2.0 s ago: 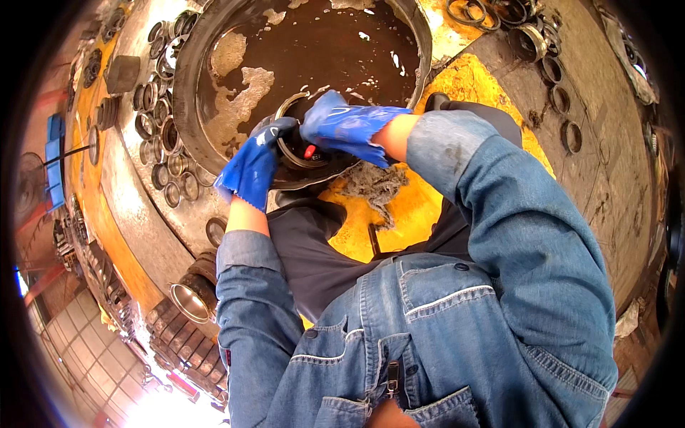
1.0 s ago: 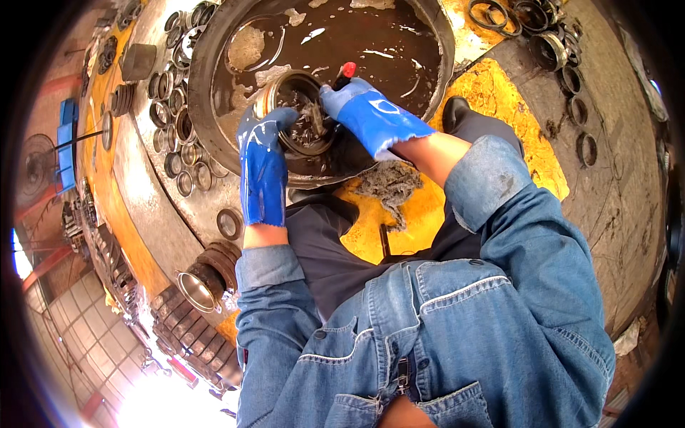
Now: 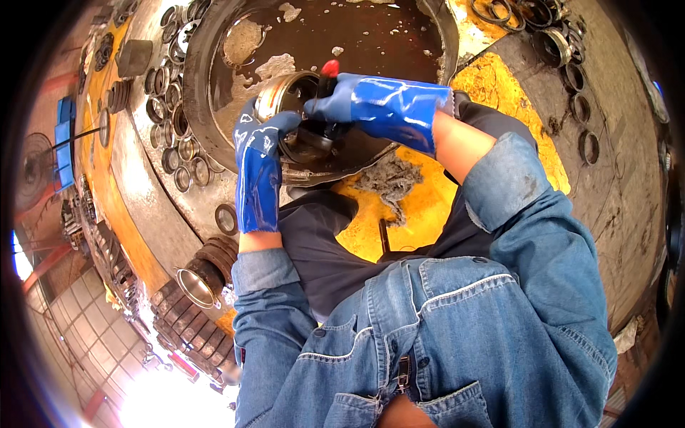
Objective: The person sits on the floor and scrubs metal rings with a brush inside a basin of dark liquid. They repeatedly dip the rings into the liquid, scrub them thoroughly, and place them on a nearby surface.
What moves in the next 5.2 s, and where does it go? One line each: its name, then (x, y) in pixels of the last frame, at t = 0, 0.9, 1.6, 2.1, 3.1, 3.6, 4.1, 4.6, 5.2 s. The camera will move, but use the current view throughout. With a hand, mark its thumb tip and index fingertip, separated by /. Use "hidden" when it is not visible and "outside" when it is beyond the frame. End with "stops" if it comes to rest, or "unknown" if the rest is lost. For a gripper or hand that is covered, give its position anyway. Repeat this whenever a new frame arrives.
large metal bearing ring: (296, 116) (313, 124) (316, 126) (314, 127) (315, 126) (313, 129) (320, 121) (314, 127) (316, 128)
black brush with red tip: (321, 105) (336, 102) (336, 100) (318, 118) (336, 109) (312, 119) (343, 103) (313, 116) (318, 107)
left hand: (292, 116)/(284, 106) (305, 117)/(302, 100) (286, 128)/(295, 106) (282, 128)/(289, 105) (309, 109)/(295, 107) (310, 106)/(299, 95) (302, 122)/(304, 113) (284, 114)/(285, 108) (293, 134)/(290, 124)
right hand: (307, 110)/(320, 111) (316, 104)/(327, 120) (325, 100)/(322, 112) (309, 122)/(319, 123) (326, 102)/(328, 114) (314, 126)/(321, 125) (329, 92)/(318, 106) (311, 120)/(322, 119) (304, 103)/(321, 109)

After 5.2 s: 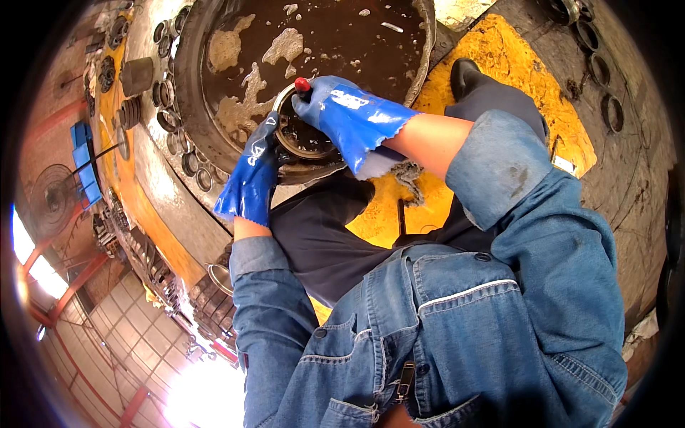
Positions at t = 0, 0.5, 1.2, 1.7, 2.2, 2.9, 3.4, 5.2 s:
black brush with red tip: (305, 102) (304, 96) (301, 102) (303, 89) (301, 115) (307, 118) (321, 100) (288, 105)
left hand: (285, 133)/(283, 121) (284, 131)/(281, 121) (287, 131)/(283, 121) (289, 130)/(283, 120) (291, 134)/(283, 123) (298, 114)/(291, 105) (292, 105)/(288, 101) (273, 111)/(271, 105)
right hand: (288, 101)/(309, 102) (286, 100)/(308, 102) (285, 101)/(305, 103) (285, 87)/(310, 95) (298, 124)/(308, 115) (306, 127)/(315, 122) (307, 98)/(311, 108) (272, 110)/(285, 99)

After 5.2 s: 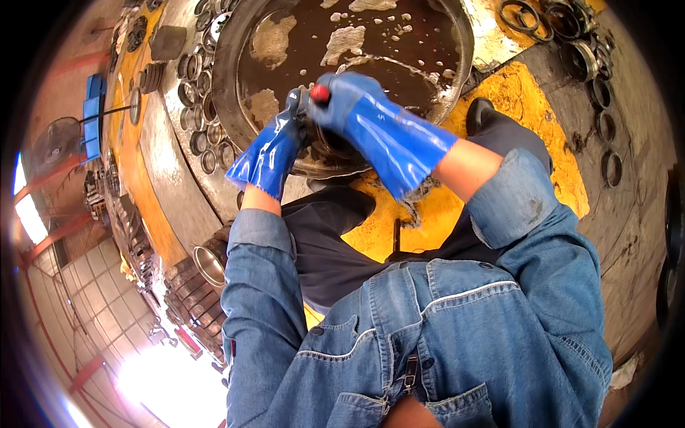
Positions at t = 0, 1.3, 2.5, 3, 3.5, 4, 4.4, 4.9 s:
large metal bearing ring: (334, 128) hidden (330, 134) (331, 131) (334, 131) (333, 132) (333, 131) (323, 136)
black brush with red tip: (323, 104) (346, 71) (340, 124) (343, 146) (354, 145) (342, 117) (336, 110) (323, 109)
right hand: (308, 104)/(321, 97) (328, 69)/(353, 68) (327, 133)/(326, 127) (326, 148)/(325, 141) (339, 148)/(344, 140) (320, 126)/(340, 121) (315, 123)/(338, 117) (310, 124)/(327, 114)

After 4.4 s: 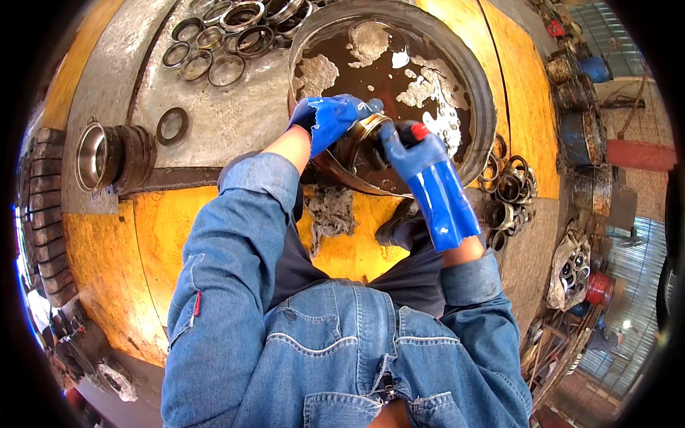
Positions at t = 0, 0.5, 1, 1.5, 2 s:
black brush with red tip: (398, 137) (391, 128) (406, 143) (361, 152) (385, 140)
left hand: (360, 120)/(363, 106) (361, 128)/(367, 108) (363, 137)/(365, 110) (359, 132)/(347, 122) (356, 130)/(354, 117)
right hand: (381, 130)/(387, 140) (376, 127)/(384, 132) (408, 128)/(399, 141) (368, 156)/(369, 148) (379, 145)/(379, 140)

